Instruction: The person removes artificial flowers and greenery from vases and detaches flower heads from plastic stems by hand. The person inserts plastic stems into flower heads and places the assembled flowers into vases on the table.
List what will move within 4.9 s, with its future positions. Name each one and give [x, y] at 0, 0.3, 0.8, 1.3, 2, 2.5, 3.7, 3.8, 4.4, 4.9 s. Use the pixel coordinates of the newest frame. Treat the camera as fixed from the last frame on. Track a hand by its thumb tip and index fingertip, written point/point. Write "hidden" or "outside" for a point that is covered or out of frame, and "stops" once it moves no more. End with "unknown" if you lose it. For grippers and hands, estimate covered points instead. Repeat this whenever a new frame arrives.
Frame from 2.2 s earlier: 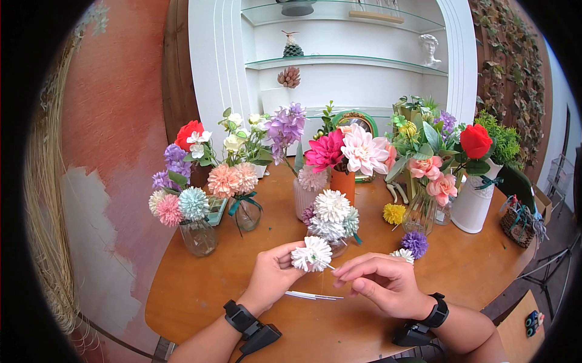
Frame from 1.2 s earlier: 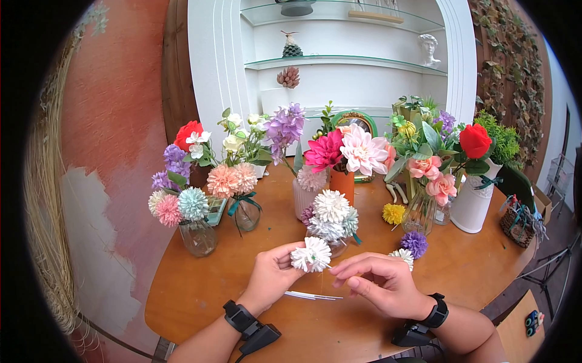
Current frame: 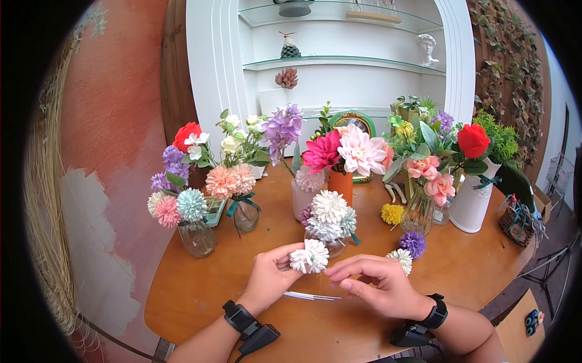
white pompom flower head: [309, 257] [309, 258] [309, 257] [307, 257] [307, 257] [307, 257] [300, 258] [307, 260] [327, 283] [359, 253]
white plastic stem: [326, 270] [326, 270] [325, 270] [324, 270] [324, 270] [323, 271] [309, 288] [308, 289] [317, 278] [325, 268]
left hand: [309, 267]/[308, 244] [310, 267]/[308, 244] [309, 267]/[306, 244] [309, 266]/[306, 242] [307, 266]/[304, 243] [307, 265]/[304, 243] [313, 278]/[313, 255] [311, 278]/[315, 261] [317, 291]/[323, 283] [316, 279]/[319, 277]
right hand: [343, 284]/[332, 275] [342, 284]/[333, 276] [341, 285]/[332, 276] [341, 286]/[331, 279] [340, 287]/[330, 279] [340, 287]/[331, 281] [335, 298]/[325, 292] [337, 289]/[331, 279] [343, 291]/[339, 275] [366, 264]/[374, 249]

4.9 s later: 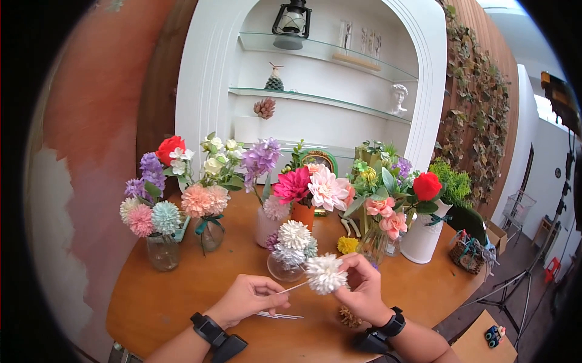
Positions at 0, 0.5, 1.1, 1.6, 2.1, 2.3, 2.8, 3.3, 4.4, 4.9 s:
white pompom flower head: [326, 274] [349, 226] [310, 205] [304, 198] [301, 204] [302, 207] [305, 201] stops
white plastic stem: [293, 288] [313, 227] hidden hidden hidden hidden hidden hidden hidden hidden
white plastic stem: hidden hidden hidden hidden hidden hidden hidden hidden [302, 299] [316, 292]
left hand: [285, 297]/[286, 297] [280, 288]/[283, 290] [279, 286]/[282, 287] [280, 287]/[284, 288] [281, 287]/[285, 288] [280, 287]/[285, 288] [281, 288]/[285, 288] [279, 287]/[281, 289] [281, 297]/[279, 298] [286, 294]/[286, 296]
right hand: [330, 285]/[337, 272] [351, 242]/[363, 231] [322, 218]/[318, 211] [314, 208]/[310, 203] [307, 210]/[309, 209] [306, 211]/[310, 211] [308, 210]/[311, 201] [317, 222]/[321, 221] [322, 297]/[313, 291] [338, 277]/[330, 278]

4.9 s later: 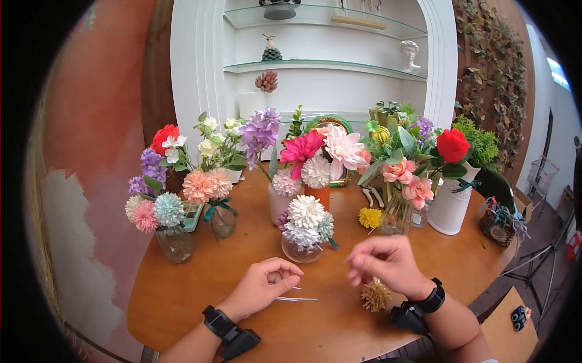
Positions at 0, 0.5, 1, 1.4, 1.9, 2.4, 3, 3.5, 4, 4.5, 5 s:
cream pompom flower head: [375, 271] [375, 271] [375, 271] [312, 279] [310, 282] [305, 286] [300, 283] [295, 265] [286, 250] [285, 254] [287, 257]
white plastic stem: [331, 276] [345, 266] [359, 256] [338, 258] [340, 266] [343, 275] [342, 279] [326, 264] [321, 257] [319, 268] [318, 271]
left hand: [298, 280]/[300, 281] [298, 280]/[300, 281] [297, 278]/[300, 279] [298, 283]/[299, 264] [305, 302]/[312, 286] [302, 298]/[291, 290] [294, 291]/[300, 268] [289, 274]/[290, 257] [275, 258]/[276, 242] [280, 264]/[274, 246] [280, 268]/[274, 249]
right hand: [353, 260]/[345, 261] [365, 231]/[371, 236] [359, 236]/[361, 241] [344, 255]/[345, 257] [350, 247]/[358, 250] [337, 269]/[349, 265] [336, 270]/[347, 279] [344, 257]/[340, 269] [348, 271]/[334, 266] [343, 285]/[330, 277] [342, 288]/[329, 281]

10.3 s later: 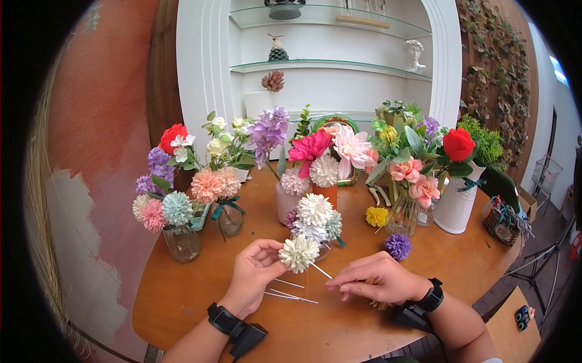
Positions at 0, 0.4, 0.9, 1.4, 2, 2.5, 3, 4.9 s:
cream pompom flower head: [299, 253] [308, 238] [299, 264] [322, 257] [342, 258] [361, 225] [353, 233] [367, 215]
white plastic stem: [322, 271] [328, 264] [318, 289] [311, 288] [316, 278] hidden hidden [339, 223]
left hand: [288, 265]/[282, 247] [294, 267]/[294, 251] [314, 283]/[315, 279] [313, 286]/[318, 284] [315, 285]/[318, 279] [302, 267]/[306, 259] stops
right hand: [345, 291]/[330, 285] [345, 284]/[333, 278] [336, 311]/[322, 300] [342, 281]/[339, 247] [356, 270]/[357, 255] [367, 241]/[374, 232] [362, 250]/[368, 240] [374, 230]/[380, 224]

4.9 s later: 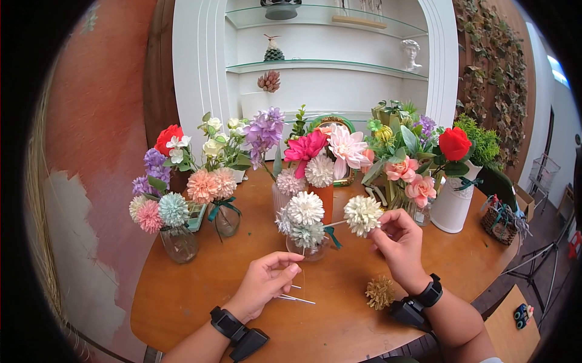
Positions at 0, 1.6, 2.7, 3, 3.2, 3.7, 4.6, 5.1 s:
cream pompom flower head: [363, 215] [346, 220] [330, 222] stops
white plastic stem: [295, 286] [295, 286] [295, 286] [285, 286] [288, 288] [315, 283] [350, 277] hidden
left hand: [297, 267]/[301, 258] [296, 268]/[301, 260] [297, 274]/[296, 263] [279, 286]/[273, 283] [279, 285]/[274, 284] [305, 286]/[301, 285] [306, 283]/[306, 278] [305, 281]/[306, 278]
right hand: [370, 230]/[377, 224] [361, 236]/[360, 227] [350, 247]/[348, 232] [350, 246]/[348, 244] [350, 247]/[349, 247] [343, 291]/[323, 276] [353, 260]/[344, 264] [348, 260]/[350, 263]

